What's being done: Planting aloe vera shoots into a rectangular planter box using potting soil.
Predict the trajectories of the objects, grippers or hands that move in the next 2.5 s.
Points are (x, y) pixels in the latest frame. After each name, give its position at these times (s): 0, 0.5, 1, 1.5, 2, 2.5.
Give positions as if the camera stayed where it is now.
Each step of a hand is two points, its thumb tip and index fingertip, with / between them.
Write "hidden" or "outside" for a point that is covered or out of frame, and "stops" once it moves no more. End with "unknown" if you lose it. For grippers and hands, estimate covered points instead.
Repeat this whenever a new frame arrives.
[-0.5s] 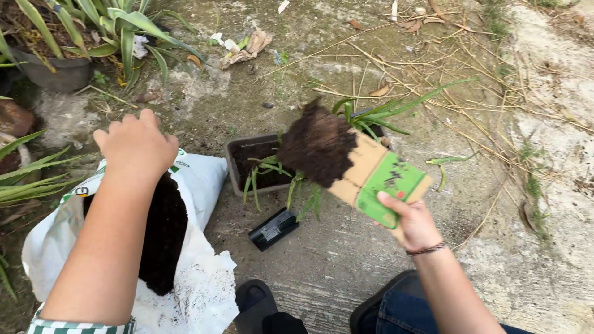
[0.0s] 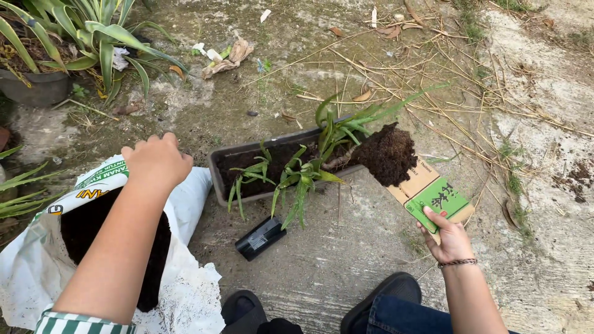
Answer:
green and brown cardboard scoop: (425, 195) (447, 196) (408, 193) (389, 159) (384, 164) (440, 146)
left hand: (186, 159)/(170, 145) (204, 152)/(195, 141) (199, 157)/(188, 145) (198, 159)/(189, 148) (175, 163)/(164, 151) (106, 214)/(60, 190)
right hand: (429, 209)/(431, 206) (445, 207)/(447, 205) (410, 203)/(412, 201) (394, 166)/(397, 158) (389, 173)/(392, 167) (433, 175)/(453, 162)

